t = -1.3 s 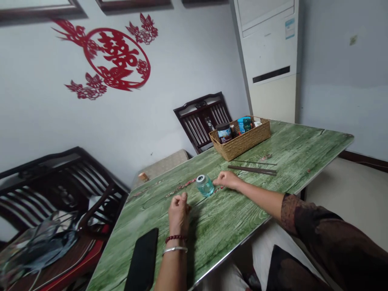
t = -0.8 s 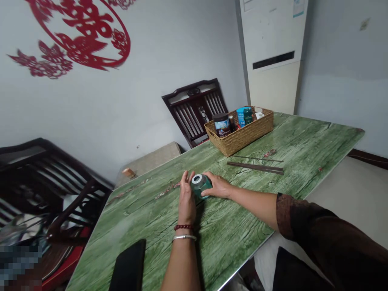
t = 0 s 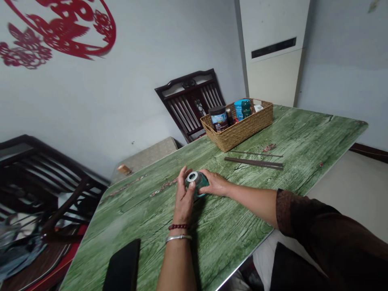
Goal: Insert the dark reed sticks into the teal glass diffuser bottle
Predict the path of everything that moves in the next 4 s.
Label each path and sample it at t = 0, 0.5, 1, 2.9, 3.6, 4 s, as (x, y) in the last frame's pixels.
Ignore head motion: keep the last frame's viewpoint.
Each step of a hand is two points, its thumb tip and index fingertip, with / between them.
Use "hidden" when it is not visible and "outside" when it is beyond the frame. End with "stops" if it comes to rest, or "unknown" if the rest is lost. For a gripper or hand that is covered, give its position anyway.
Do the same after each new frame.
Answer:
silver ring bottle cap: (192, 177) (191, 178) (191, 178) (171, 190) (173, 204) (173, 204)
left hand: (196, 180)/(188, 168) (195, 179)/(180, 169) (169, 181)/(173, 170) (178, 189)/(174, 184) (198, 183)/(184, 173) (203, 185)/(189, 173)
right hand: (198, 194)/(195, 175) (197, 196)/(195, 177) (197, 196)/(195, 177) (197, 196)/(195, 177) (200, 187)/(196, 170) (238, 149)/(238, 148)

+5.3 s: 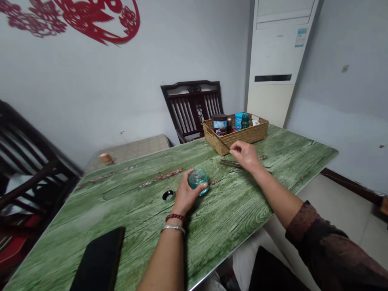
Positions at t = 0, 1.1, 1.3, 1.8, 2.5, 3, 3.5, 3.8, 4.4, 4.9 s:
dark reed stick: hidden hidden hidden hidden hidden hidden (223, 149) (216, 126) (192, 148) (192, 153)
right hand: (231, 151)/(230, 152) (208, 151)/(207, 152) (235, 156)/(234, 154) (244, 171)/(239, 168) (232, 170)/(230, 169) (233, 173)/(233, 172) (227, 153)/(226, 155) (211, 133)/(213, 134) (188, 152)/(192, 154) (236, 158)/(233, 160)

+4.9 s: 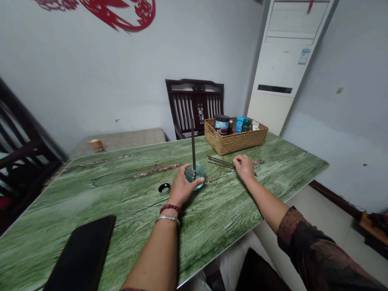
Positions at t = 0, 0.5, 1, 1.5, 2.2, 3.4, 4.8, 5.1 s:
dark reed stick: hidden hidden hidden hidden (206, 131) (180, 147) stops
dark reed stick: hidden hidden hidden hidden hidden (229, 164) (230, 149) (222, 125)
right hand: (235, 159)/(232, 161) (229, 169)/(227, 169) (229, 170)/(228, 169) (230, 169)/(229, 170) (204, 128)/(207, 132) (228, 168)/(228, 165) (230, 149)/(229, 150) (219, 128)/(220, 125)

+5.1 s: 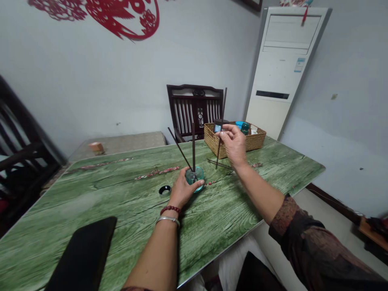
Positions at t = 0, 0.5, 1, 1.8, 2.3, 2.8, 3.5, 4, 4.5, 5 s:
dark reed stick: (221, 129) (197, 142) (196, 150) (196, 150) (196, 150) (196, 150) hidden hidden hidden hidden
dark reed stick: hidden hidden hidden (225, 173) (224, 179) (231, 152) (197, 144) (185, 150) stops
right hand: (218, 131)/(220, 129) (194, 141)/(198, 140) (221, 152)/(219, 152) (226, 171)/(227, 169) (223, 179)/(226, 178) (227, 148)/(227, 146) (194, 149)/(198, 144) (225, 155)/(223, 153) (229, 171)/(230, 169) (230, 164)/(228, 164)

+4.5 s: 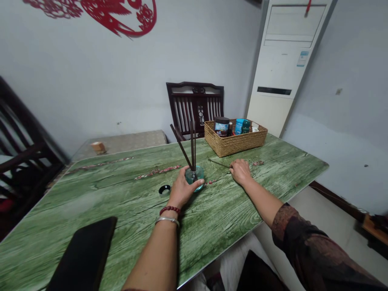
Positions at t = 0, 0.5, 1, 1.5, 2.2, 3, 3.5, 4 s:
teal glass diffuser bottle: (195, 178) (195, 178) (195, 178) (195, 178) (190, 176) (185, 156) (191, 152) (191, 152)
dark reed stick: (230, 168) (231, 161) (213, 128) (194, 148) hidden hidden hidden hidden
left hand: (203, 180)/(192, 169) (203, 180)/(192, 168) (202, 180)/(192, 168) (202, 180)/(192, 168) (196, 178)/(187, 169) (190, 157)/(182, 148) (180, 162)/(172, 150) (184, 169)/(171, 157)
right hand: (230, 169)/(231, 168) (231, 162)/(229, 162) (207, 133)/(211, 130) (194, 154)/(195, 151) (212, 169)/(209, 167) (208, 171)/(206, 169) (209, 160)/(206, 150) (207, 162)/(205, 152)

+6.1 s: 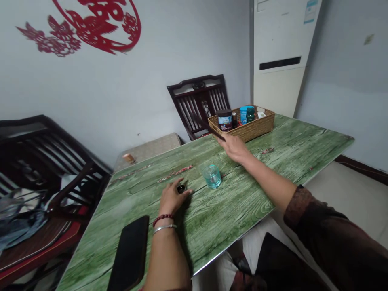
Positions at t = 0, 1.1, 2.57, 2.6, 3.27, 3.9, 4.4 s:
teal glass diffuser bottle: (212, 176) (212, 176) (209, 177) (209, 177) (207, 177) (201, 173) (199, 175)
silver ring bottle cap: hidden (208, 167) (205, 169) (206, 169) (205, 170) (197, 169) (197, 167)
right hand: (216, 141)/(219, 143) (233, 159)/(237, 154) (206, 188)/(206, 170) (206, 188)/(206, 170) (204, 189)/(204, 171) (197, 183)/(200, 169) (196, 185)/(200, 166)

